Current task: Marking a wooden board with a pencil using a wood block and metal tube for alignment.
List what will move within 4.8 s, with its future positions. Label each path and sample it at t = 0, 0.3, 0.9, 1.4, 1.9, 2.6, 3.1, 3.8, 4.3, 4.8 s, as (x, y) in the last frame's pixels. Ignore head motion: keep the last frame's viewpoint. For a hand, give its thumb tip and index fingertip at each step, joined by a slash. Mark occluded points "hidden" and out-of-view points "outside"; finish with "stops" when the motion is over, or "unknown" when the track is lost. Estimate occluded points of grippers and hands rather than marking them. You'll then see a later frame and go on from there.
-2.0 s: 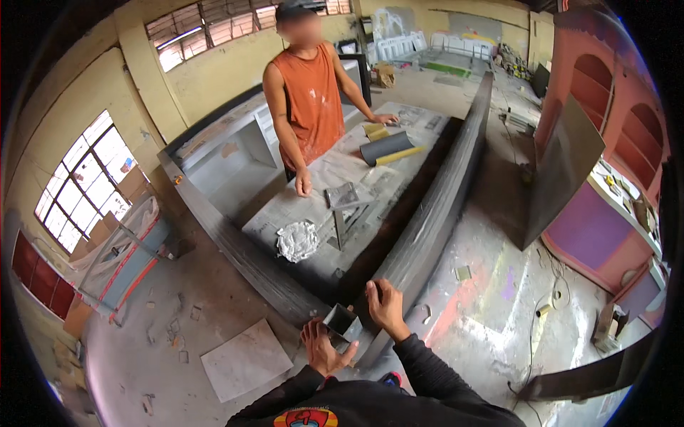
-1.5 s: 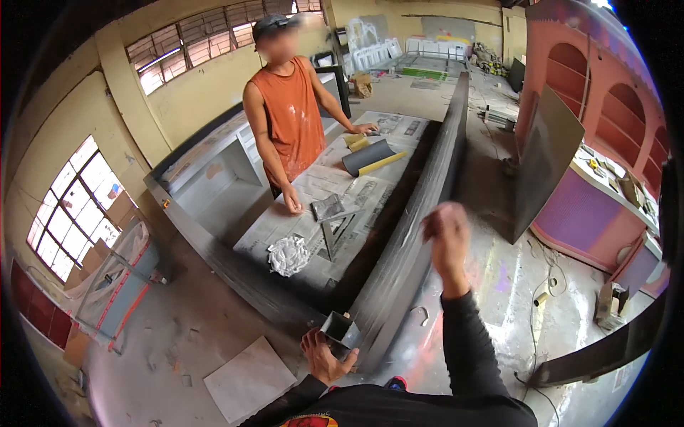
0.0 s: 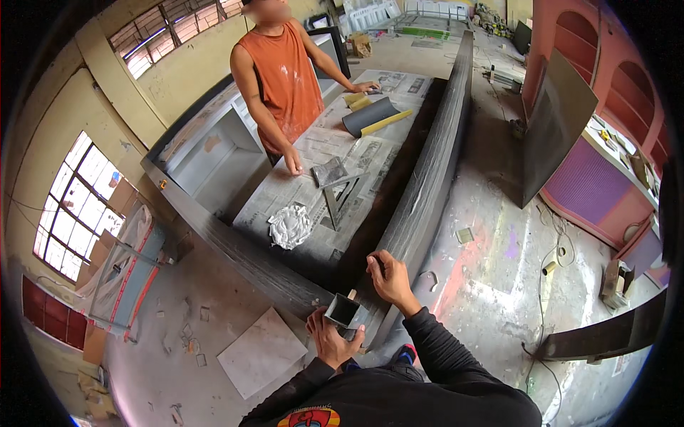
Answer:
square metal tube: (345, 314) (346, 315) (345, 315) (346, 314) (345, 314) (342, 313) (341, 313) (338, 309) (343, 306) (371, 311)
left hand: (360, 324)/(338, 306) (360, 324)/(339, 307) (359, 324)/(339, 308) (359, 323)/(337, 307) (359, 323)/(339, 306) (357, 324)/(338, 306) (356, 325)/(335, 306) (354, 326)/(330, 300) (359, 319)/(339, 297) (368, 326)/(353, 305)
right hand: (370, 256)/(370, 257) (370, 256)/(371, 257) (370, 257)/(370, 258) (370, 256)/(371, 257) (371, 256)/(371, 257) (367, 257)/(369, 255) (365, 259)/(367, 256) (366, 256)/(367, 246) (382, 292)/(378, 287) (383, 322)/(385, 319)

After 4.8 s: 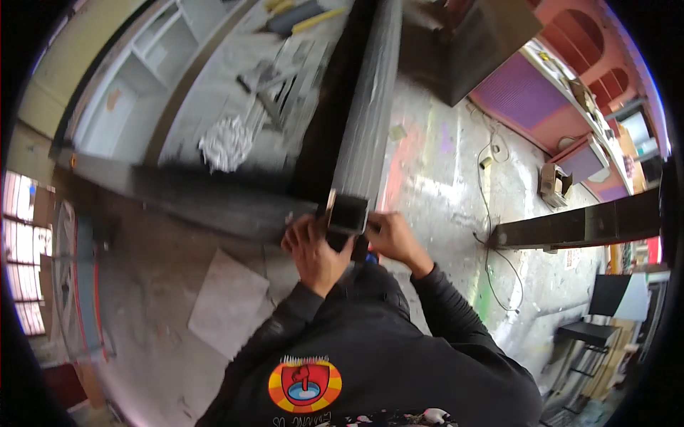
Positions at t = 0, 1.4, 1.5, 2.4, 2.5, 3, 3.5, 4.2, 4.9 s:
square metal tube: (346, 216) (311, 249) (311, 251) (319, 244) (321, 241) (323, 230) (323, 222) (326, 214) (335, 217)
small wood block: (331, 200) (319, 207) (319, 209) (324, 202) (325, 200) (328, 196) (328, 194) hidden hidden
short yellow pencil: hidden hidden hidden (353, 220) (353, 220) hidden hidden (357, 260) (342, 251)
left hand: (346, 234)/(325, 213) (313, 240)/(328, 219) (312, 239)/(330, 219) (319, 238)/(335, 211) (319, 237)/(335, 210) (323, 238)/(339, 208) (322, 237)/(334, 204) (322, 233)/(336, 202) (328, 231)/(346, 197)
right hand: (362, 225)/(362, 222) (391, 273)/(391, 267) (392, 275)/(392, 269) (359, 229)/(361, 220) (358, 229)/(359, 219) (354, 246)/(357, 240) (356, 241)/(360, 242) (359, 269)/(362, 265) (345, 256)/(348, 250)

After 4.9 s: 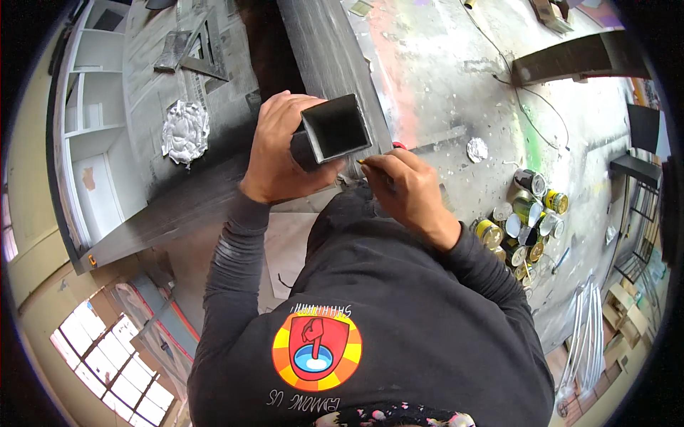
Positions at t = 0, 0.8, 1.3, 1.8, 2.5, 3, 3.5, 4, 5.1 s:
square metal tube: (330, 132) (333, 140) (332, 141) (334, 142) (492, 153) (473, 159) (440, 139) (390, 119) (320, 30)
small wood block: hidden hidden hidden hidden (278, 129) (298, 137) (327, 142) stops
short yellow pencil: (363, 162) (400, 142) (422, 130) (360, 91) hidden hidden (424, 96) (375, 85) hidden
left hand: (333, 151)/(328, 103) (331, 156)/(330, 116) (330, 155)/(328, 117) (325, 169)/(319, 106) (286, 159)/(255, 92) (300, 166)/(280, 99) (334, 168)/(320, 100) (333, 162)/(325, 94) (340, 168)/(316, 97)
right hand: (369, 166)/(370, 159) (369, 155)/(380, 162) (427, 133)/(430, 136) (360, 161)/(349, 89) (475, 163)/(482, 151) (451, 178)/(458, 159) (412, 162)/(419, 113) (384, 148)/(373, 106) (333, 59)/(361, 45)

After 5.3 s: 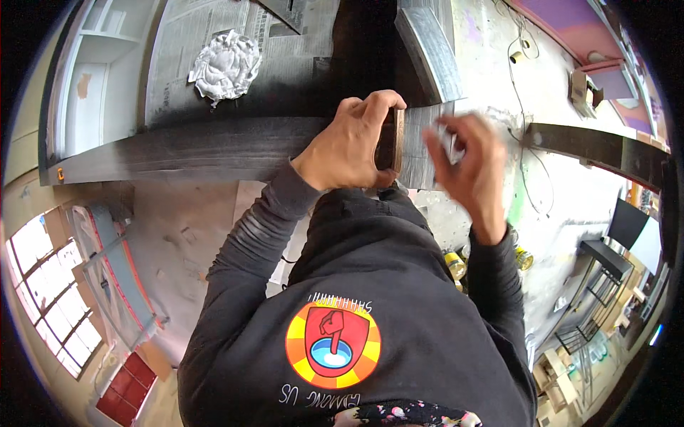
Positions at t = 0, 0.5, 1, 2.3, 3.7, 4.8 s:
small wood block: (397, 140) (393, 138) (391, 138) (392, 134) (383, 132) (391, 139)
short yellow pencil: hidden (428, 147) hidden hidden (460, 191) hidden
left hand: (389, 168)/(400, 101) (388, 163)/(404, 96) (384, 165)/(398, 99) (386, 163)/(399, 102) (375, 161)/(380, 91) (379, 168)/(388, 103)
right hand: (428, 132)/(441, 118) (433, 155)/(434, 137) (398, 128)/(410, 131) (394, 150)/(403, 144) (470, 182)/(459, 181) (471, 149)/(462, 138)

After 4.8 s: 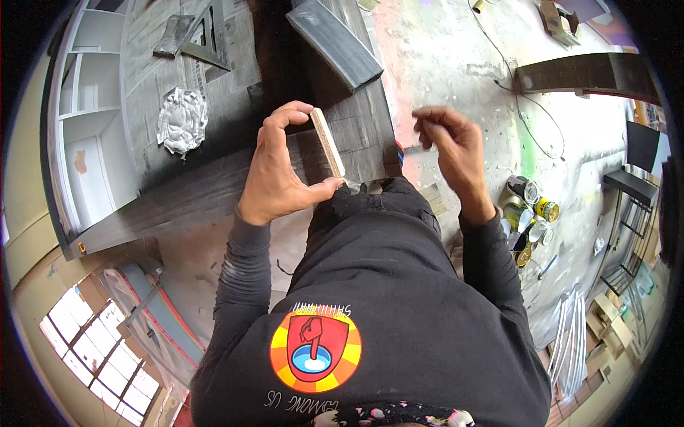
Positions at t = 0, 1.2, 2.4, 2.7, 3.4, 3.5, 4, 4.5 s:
square metal tube: (335, 45) (376, 93) (377, 160) (376, 165) (364, 163) (363, 159) (358, 161) (352, 163)
small wood block: (327, 143) (320, 144) (327, 148) (327, 145) (332, 151) (331, 149) (324, 123) (324, 120)
left hand: (331, 173)/(305, 112) (323, 174)/(297, 108) (336, 178)/(315, 125) (335, 182)/(316, 123) (335, 187)/(330, 124) (339, 189)/(329, 118) (347, 187)/(345, 132) (343, 179)/(343, 131)
right hand: (425, 120)/(411, 112) (356, 134)/(391, 111) (387, 169)/(373, 121) (383, 169)/(373, 124) (390, 174)/(380, 126) (398, 155)/(384, 122) (385, 124)/(356, 115) (373, 126)/(369, 120)

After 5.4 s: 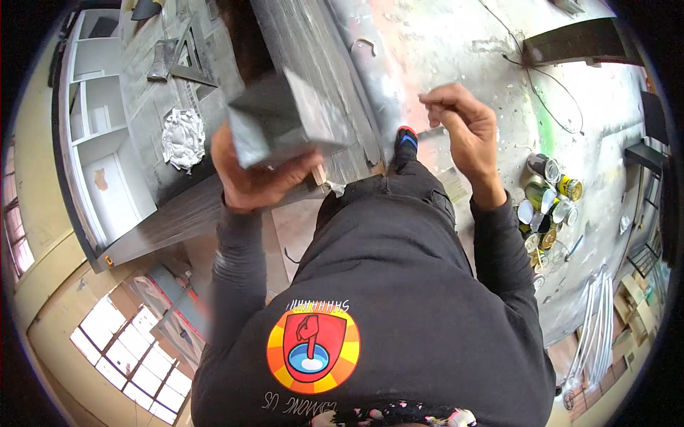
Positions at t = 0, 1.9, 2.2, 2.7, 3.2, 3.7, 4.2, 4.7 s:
square metal tube: (286, 120) outside outside hidden hidden hidden hidden hidden
small wood block: (318, 174) outside outside hidden hidden hidden hidden hidden
left hand: (309, 167)/(275, 114) outside outside unknown
right hand: (435, 110)/(421, 95) outside outside unknown

